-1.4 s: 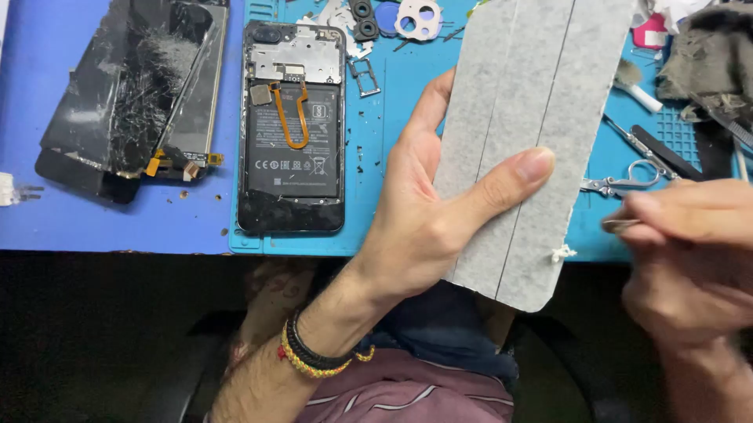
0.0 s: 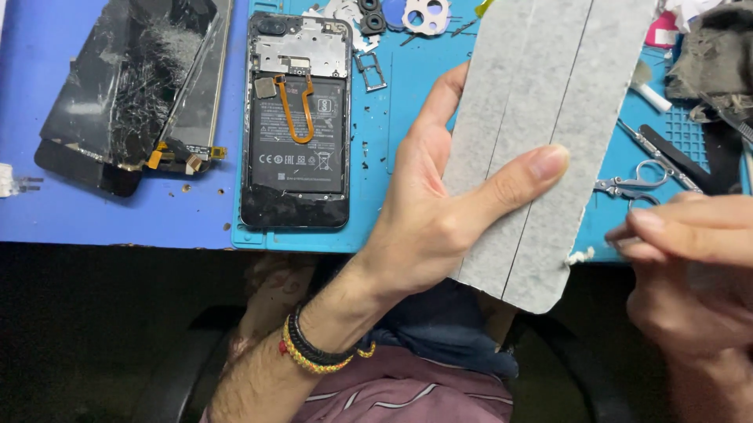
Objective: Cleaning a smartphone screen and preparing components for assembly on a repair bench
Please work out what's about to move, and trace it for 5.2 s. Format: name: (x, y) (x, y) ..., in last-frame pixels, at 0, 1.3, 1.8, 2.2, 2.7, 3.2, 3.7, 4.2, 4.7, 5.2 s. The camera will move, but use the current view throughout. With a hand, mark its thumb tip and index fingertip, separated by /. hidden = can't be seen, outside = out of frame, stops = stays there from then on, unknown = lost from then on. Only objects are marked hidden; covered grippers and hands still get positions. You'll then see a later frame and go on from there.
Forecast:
phone-shaped panel with grey backing paper: (544, 135) (542, 136) (543, 137) (528, 130) (520, 99) (525, 106) (525, 122) (514, 120) (523, 132) (522, 139)
steel scalpel: (635, 241) (631, 244) (624, 241) (632, 249) (632, 239) (580, 257) (637, 213) (635, 205) (599, 228) (626, 232)
left hand: (552, 163)/(520, 84) (561, 166)/(518, 74) (562, 164)/(518, 78) (549, 153)/(505, 73) (545, 143)/(471, 56) (548, 146)/(490, 63) (553, 149)/(498, 66) (538, 135)/(498, 67) (535, 138)/(518, 77) (534, 148)/(515, 76)
right hand: (629, 232)/(633, 236) (626, 239)/(637, 235) (620, 233)/(632, 231) (634, 248)/(636, 240) (553, 212)/(561, 193) (552, 214)/(562, 225) (641, 174)/(640, 214) (651, 205)/(637, 186) (611, 205)/(594, 218) (639, 210)/(621, 226)

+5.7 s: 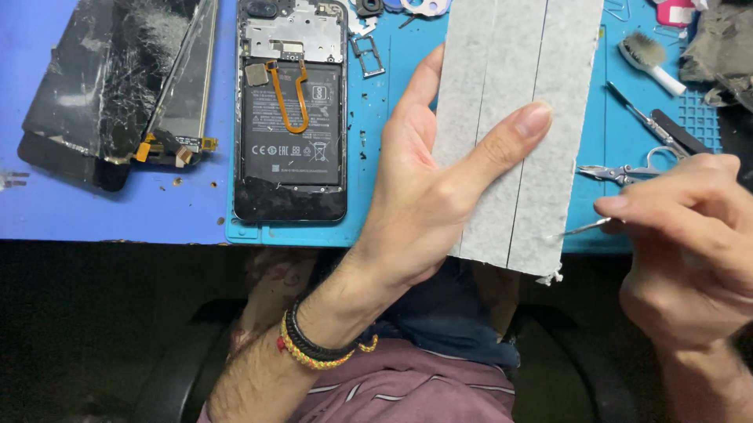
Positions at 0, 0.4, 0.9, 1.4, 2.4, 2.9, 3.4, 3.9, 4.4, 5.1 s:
phone-shaped panel with grey backing paper: (518, 112) (499, 97) (479, 107) (486, 102) (546, 111) (557, 136) (481, 148) (492, 283) (479, 266) (462, 275)
steel scalpel: (609, 220) (607, 207) (605, 190) (599, 221) (640, 212) (640, 212) (640, 212) (617, 193) (599, 201) (615, 218)
left hand: (539, 121)/(508, 53) (521, 108)/(489, 41) (498, 86)/(462, 25) (508, 85)/(470, 28) (592, 132)/(514, 52) (594, 155)/(529, 67) (503, 170)/(427, 75) (518, 293)/(500, 200) (503, 299)/(537, 246) (419, 208)/(555, 249)
right hand: (639, 192)/(604, 207) (731, 186)/(685, 154) (617, 195)/(597, 174) (542, 231)/(544, 185) (593, 310)/(594, 313) unknown

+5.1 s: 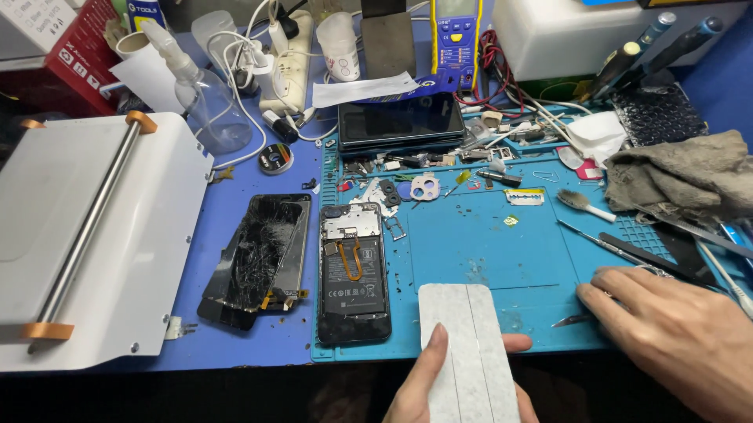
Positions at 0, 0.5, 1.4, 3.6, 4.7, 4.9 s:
phone-shaped panel with grey backing paper: (467, 370) (462, 362) (478, 378) (482, 375) (502, 366) (504, 360)
steel scalpel: (594, 315) (587, 296) hidden hidden (620, 224) (620, 224)
white plastic camera cover with holes: (425, 187) (425, 187) (425, 187) (468, 166) (554, 295) (554, 309)
left hand: (426, 320)/(535, 342) (423, 312)/(529, 351) (438, 330)/(546, 378) (448, 325)/(544, 373) outside/(521, 370) outside/(542, 410)
right hand: (609, 321)/(583, 293) (631, 336)/(589, 295) (638, 247)/(634, 237) (479, 156)/(475, 148) (561, 294)/(558, 295) (559, 313)/(562, 307)

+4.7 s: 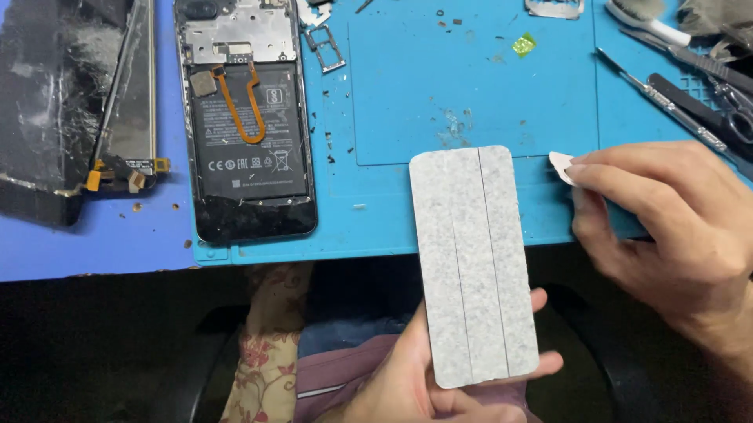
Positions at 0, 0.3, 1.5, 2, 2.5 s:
phone-shaped panel with grey backing paper: (474, 267) (472, 251) (456, 226) (450, 227) (446, 229)
white plastic camera cover with holes: (565, 168) (563, 188) hidden hidden (480, 175)
left hand: (518, 416)/(495, 265) (511, 383)/(509, 307) (450, 289)/(481, 264) (444, 290)/(475, 267) (449, 285)/(473, 272)
right hand: (577, 167)/(574, 168) (569, 195)/(579, 187) unknown

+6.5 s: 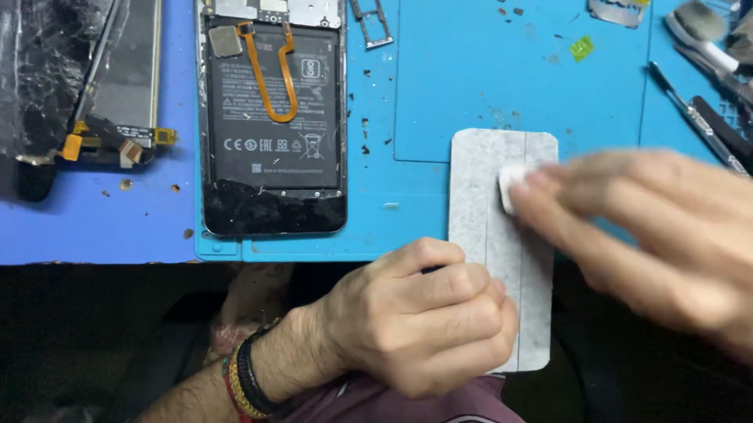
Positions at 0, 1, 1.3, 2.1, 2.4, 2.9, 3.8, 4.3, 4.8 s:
white plastic camera cover with holes: (516, 188) (503, 271) (495, 229) (516, 276) (508, 263) (516, 242) (488, 166) (485, 262) (485, 156)
left hand: (509, 314)/(495, 324) (504, 327)/(470, 349) (506, 319)/(470, 347) (506, 329)/(472, 351) (503, 333)/(483, 345) (500, 324)/(479, 344) (505, 318)/(465, 357) (510, 335)/(466, 362) (510, 315)/(467, 353)
right hand: (562, 230)/(513, 162) (535, 285)/(490, 231) (546, 291)/(496, 233) (557, 265)/(501, 189) (541, 239)/(506, 194) (564, 295)/(511, 229) (537, 254)/(488, 193) (517, 265)/(476, 217) (517, 198)/(486, 172)

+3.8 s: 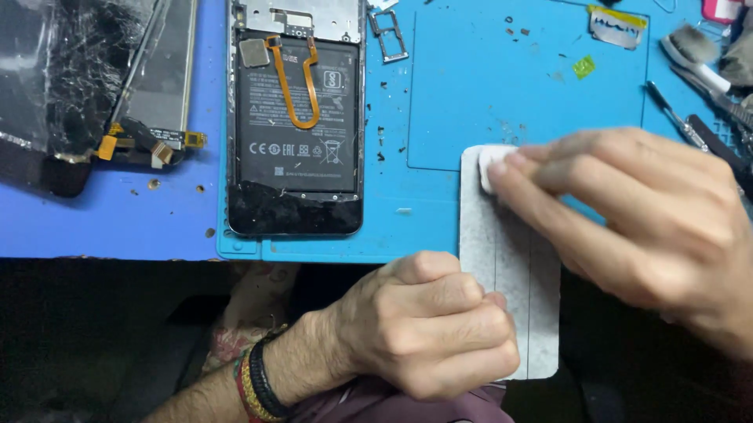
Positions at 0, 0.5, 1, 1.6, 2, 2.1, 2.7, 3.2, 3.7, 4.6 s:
white plastic camera cover with holes: (497, 168) (493, 260) (493, 159) (496, 226) (486, 176) (485, 181) (479, 159) (477, 249) (479, 163) (480, 248)
left hand: (511, 315)/(470, 354) (516, 330)/(471, 359) (516, 312)/(473, 349) (520, 317)/(475, 353) (513, 311)/(468, 353) (513, 324)/(465, 357) (514, 320)/(468, 353) (514, 334)/(467, 357) (515, 314)/(471, 352) (498, 326)/(480, 344)
right hand: (543, 252)/(496, 194) (523, 263)/(484, 216) (523, 199)/(494, 175) (542, 247)/(499, 197) (512, 206)/(484, 185) (516, 242)/(484, 205) (505, 208)/(480, 181) (531, 302)/(484, 246) (511, 218)/(481, 189) (527, 297)/(483, 250)

